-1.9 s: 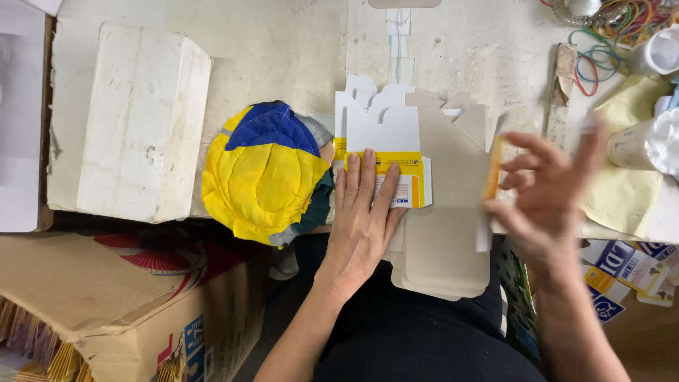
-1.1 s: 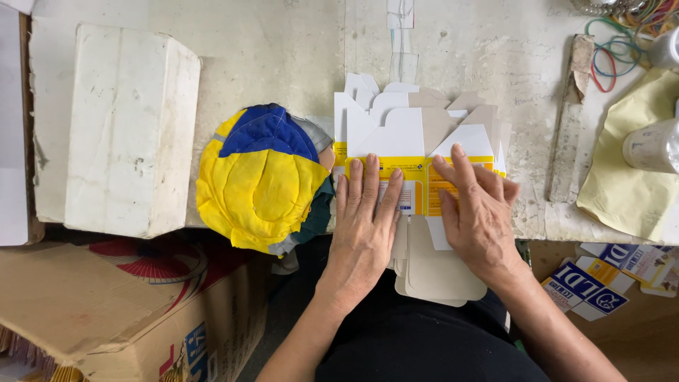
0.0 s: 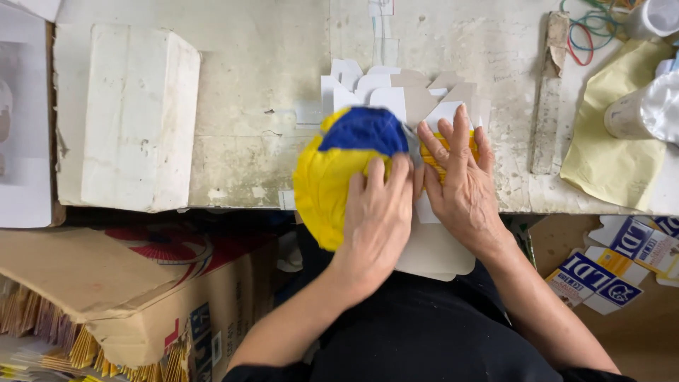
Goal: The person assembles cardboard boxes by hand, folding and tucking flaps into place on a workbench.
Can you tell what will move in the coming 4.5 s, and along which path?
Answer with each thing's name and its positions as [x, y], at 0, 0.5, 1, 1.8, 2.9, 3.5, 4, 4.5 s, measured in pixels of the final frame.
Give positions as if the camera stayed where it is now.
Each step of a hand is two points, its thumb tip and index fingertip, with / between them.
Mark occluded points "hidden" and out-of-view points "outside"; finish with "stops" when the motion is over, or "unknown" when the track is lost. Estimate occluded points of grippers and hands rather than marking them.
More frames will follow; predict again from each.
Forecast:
yellow and blue cloth pad: [353, 175] [236, 162] [241, 151] stops
left hand: [403, 197]/[403, 174] [285, 179]/[297, 134] [394, 161]/[388, 131] [401, 136]/[379, 104] [302, 148]/[287, 121] [403, 189]/[406, 152] [417, 191]/[412, 152] [408, 188]/[405, 150]
right hand: [424, 165]/[438, 117] [429, 166]/[439, 119] [427, 167]/[448, 119] [430, 168]/[449, 117] [429, 165]/[446, 115] [423, 162]/[448, 105] unknown

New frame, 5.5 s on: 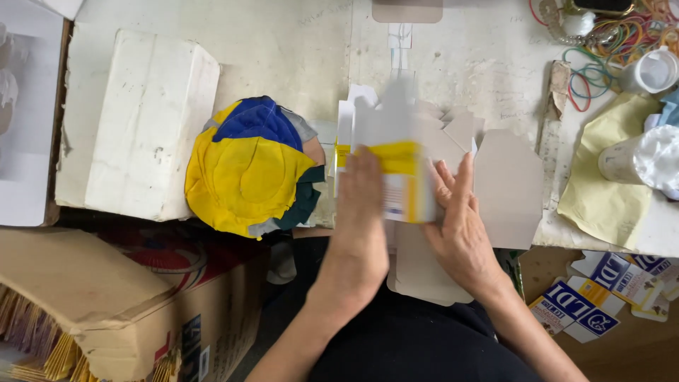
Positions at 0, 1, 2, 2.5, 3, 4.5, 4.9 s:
yellow and white flat carton: [435, 191] [418, 188] [418, 189] [420, 191] [411, 191] stops
left hand: [366, 207]/[358, 164] [388, 208]/[369, 168] [386, 208]/[370, 169] [388, 209]/[381, 176] [392, 212]/[380, 175] [401, 173]/[378, 121] [406, 196]/[387, 137]
right hand: [420, 211]/[470, 155] [430, 190]/[413, 169] [478, 233]/[458, 227] [488, 209]/[568, 141] [427, 196]/[444, 149] [430, 195]/[459, 152] [429, 193]/[460, 151]

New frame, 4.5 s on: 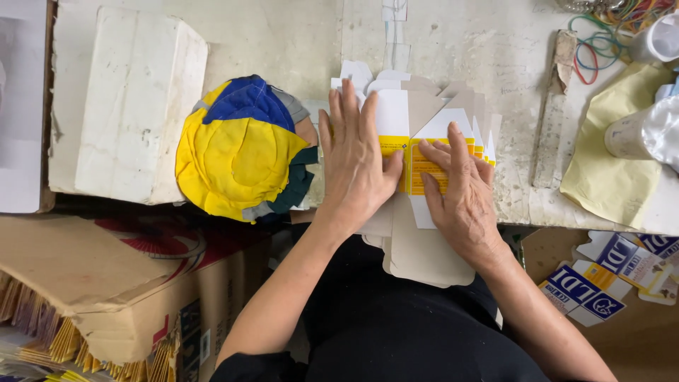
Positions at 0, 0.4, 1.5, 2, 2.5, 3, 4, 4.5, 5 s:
yellow and white flat carton: hidden hidden hidden hidden hidden [387, 203] [415, 184] stops
left hand: [397, 153]/[371, 97] [401, 176]/[380, 113] [424, 209]/[407, 155] [427, 211]/[408, 157] [424, 206]/[407, 153] [410, 221]/[406, 165] [392, 206]/[372, 152] stops

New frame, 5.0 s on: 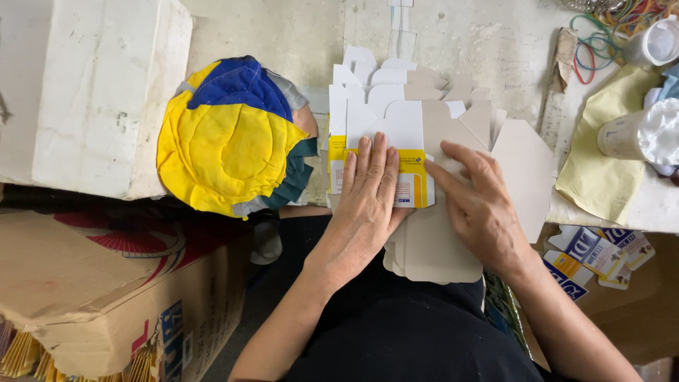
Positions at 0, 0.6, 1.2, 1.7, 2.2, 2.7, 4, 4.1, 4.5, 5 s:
yellow and white flat carton: [429, 184] [432, 184] [432, 184] [431, 182] [432, 182] [428, 182] [439, 186] [442, 186] [441, 185] [433, 180]
right hand: [450, 189]/[428, 162] [468, 205]/[434, 195] [518, 220]/[493, 209] [495, 196]/[596, 125] [480, 222]/[478, 178] [465, 200]/[429, 166] [632, 251]/[637, 228] [627, 224]/[667, 195] [539, 210]/[624, 162] [437, 193]/[450, 144]

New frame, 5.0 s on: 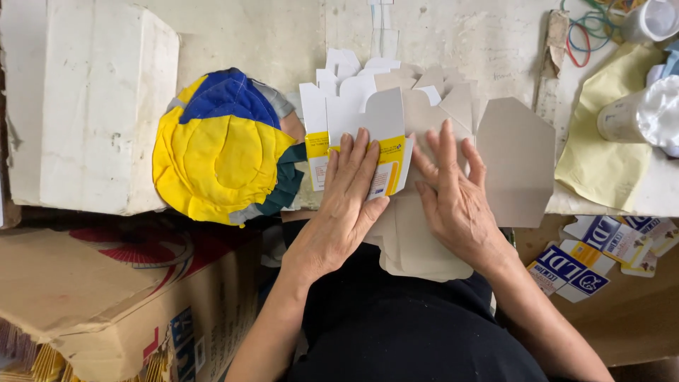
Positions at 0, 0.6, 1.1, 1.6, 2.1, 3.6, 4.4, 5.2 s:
yellow and blue cloth pad: [228, 146] [228, 146] [228, 146] [228, 146] [228, 146] [191, 112] [200, 126] [200, 126]
yellow and white flat carton: [416, 176] [417, 175] [401, 175] [402, 172] [400, 167] [404, 180] hidden hidden
stack of folded yellow and white cartons: hidden hidden hidden hidden hidden hidden [409, 181] [384, 123]
left hand: [387, 199]/[373, 143] [389, 202]/[368, 143] [386, 200]/[363, 141] [386, 197]/[363, 139] [372, 190]/[359, 138] [240, 166]/[236, 106] [364, 169]/[353, 132] [323, 220]/[149, 113]
right hand: [422, 188]/[427, 138] [548, 166]/[621, 121] [422, 165]/[463, 119] [420, 167]/[448, 125] [417, 164]/[438, 125] [421, 169]/[488, 120] [430, 168]/[547, 118] [420, 124]/[440, 82]

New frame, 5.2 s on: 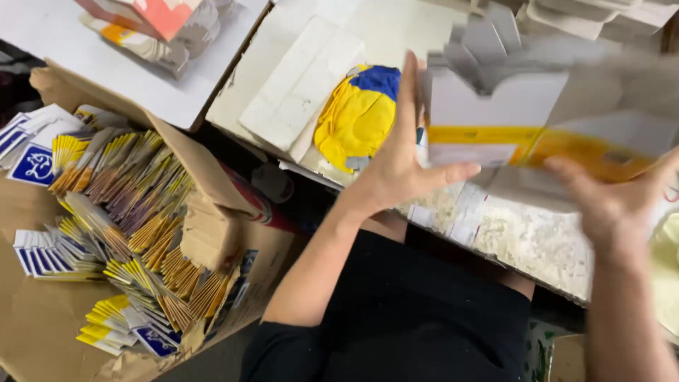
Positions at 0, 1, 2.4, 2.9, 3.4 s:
yellow and blue cloth pad: [359, 117] [359, 117] [359, 117] [381, 111] [445, 145]
stack of folded yellow and white cartons: [536, 138] [617, 94] [637, 150] hidden hidden
left hand: [474, 172]/[409, 62] [550, 115]/[550, 85] [562, 138]/[584, 119] [402, 128]/[377, 94] [354, 102]/[311, 22]
right hand: [548, 165]/[579, 139] outside [617, 180]/outside unknown

